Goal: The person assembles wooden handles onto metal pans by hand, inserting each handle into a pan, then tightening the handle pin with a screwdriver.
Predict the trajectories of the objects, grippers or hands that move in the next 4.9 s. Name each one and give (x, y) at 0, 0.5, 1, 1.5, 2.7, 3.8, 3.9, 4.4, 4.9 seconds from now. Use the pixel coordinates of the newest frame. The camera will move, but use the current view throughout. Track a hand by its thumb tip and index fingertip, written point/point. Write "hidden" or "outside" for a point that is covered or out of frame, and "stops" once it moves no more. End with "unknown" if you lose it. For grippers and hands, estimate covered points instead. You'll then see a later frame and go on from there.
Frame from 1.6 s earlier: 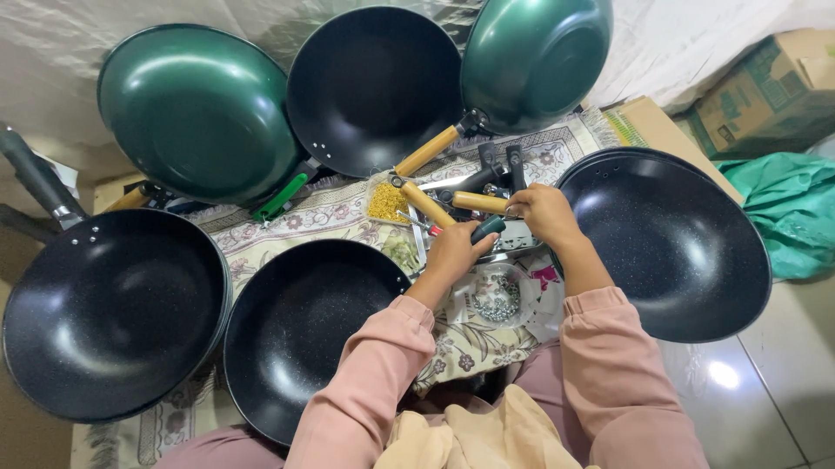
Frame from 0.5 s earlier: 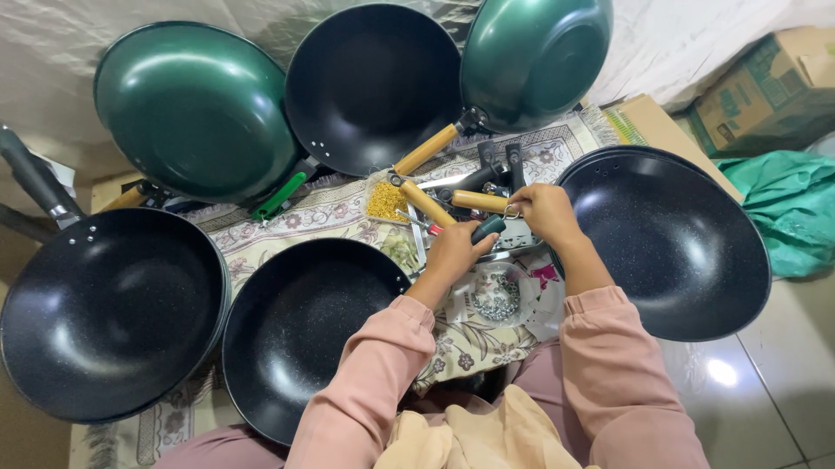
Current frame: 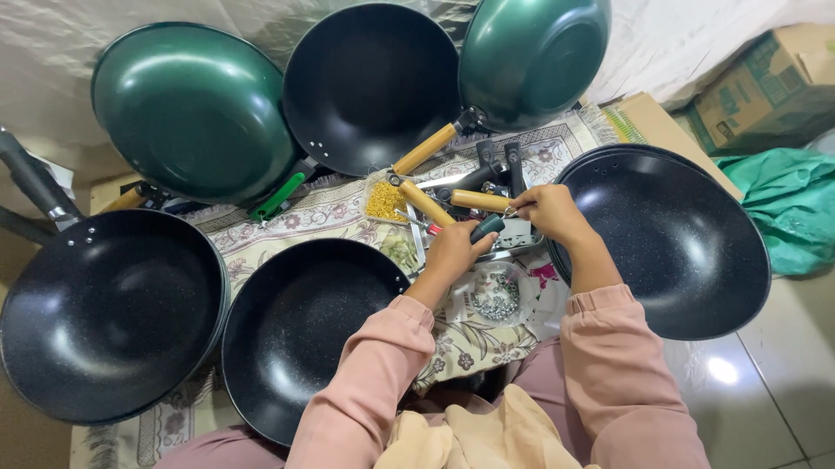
left hand: (493, 238)/(479, 235) (494, 239)/(480, 234) (495, 238)/(480, 232) (493, 239)/(479, 238) (493, 242)/(480, 234) (467, 260)/(456, 243) stops
right hand: (521, 215)/(514, 209) (511, 209)/(512, 207) (517, 211)/(514, 207) (518, 211)/(515, 208) (522, 214)/(515, 207) (514, 224)/(502, 211) (509, 235)/(498, 215) (501, 237)/(491, 215) (500, 240)/(489, 214)

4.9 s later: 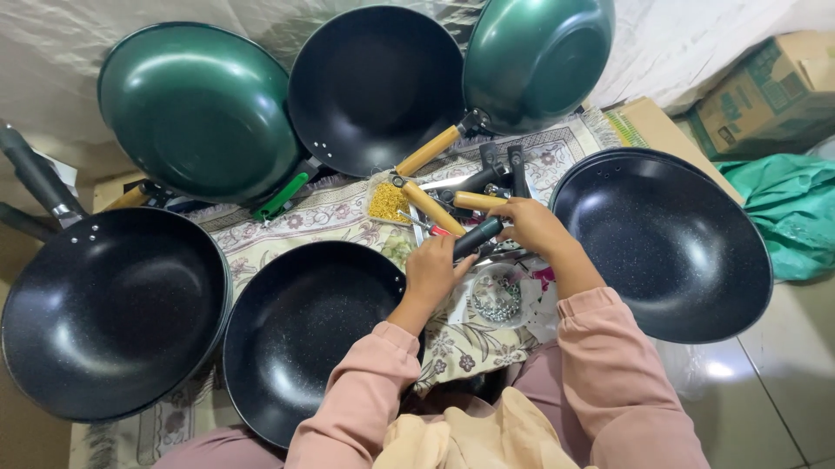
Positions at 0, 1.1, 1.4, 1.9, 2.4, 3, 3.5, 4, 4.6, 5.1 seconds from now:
left hand: (473, 258)/(452, 242) (494, 242)/(476, 225) stops
right hand: (501, 241)/(491, 215) (511, 231)/(500, 212) (512, 228)/(507, 210) (513, 226)/(506, 212) (516, 217)/(505, 207) (518, 220)/(509, 207) (508, 206)/(505, 205) (518, 222)/(507, 204) (506, 205)/(502, 203) (520, 216)/(507, 203)

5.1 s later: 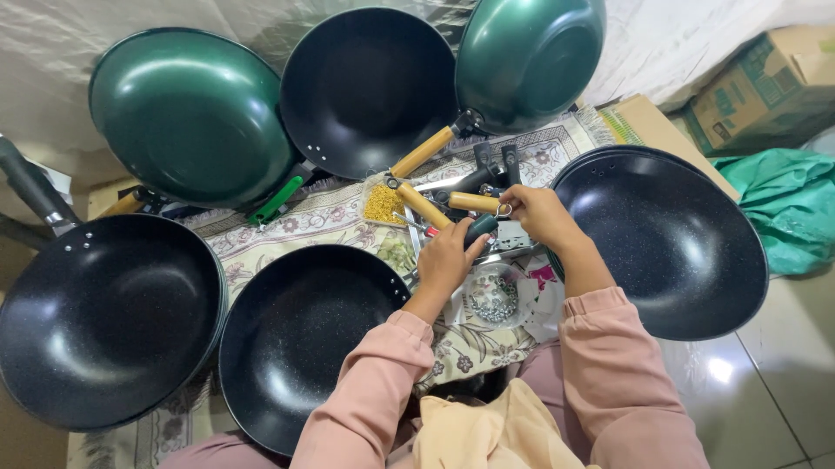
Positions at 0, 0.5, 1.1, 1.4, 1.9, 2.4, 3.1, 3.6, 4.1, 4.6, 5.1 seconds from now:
right hand: (516, 216)/(503, 202) (503, 206)/(499, 203) (514, 218)/(505, 208) (506, 210)/(502, 207) (510, 220)/(502, 206) (510, 215)/(497, 207) (505, 205)/(503, 203) (507, 217)/(501, 208) (499, 209)/(493, 205) (509, 205)/(495, 196) (508, 220)/(499, 208)

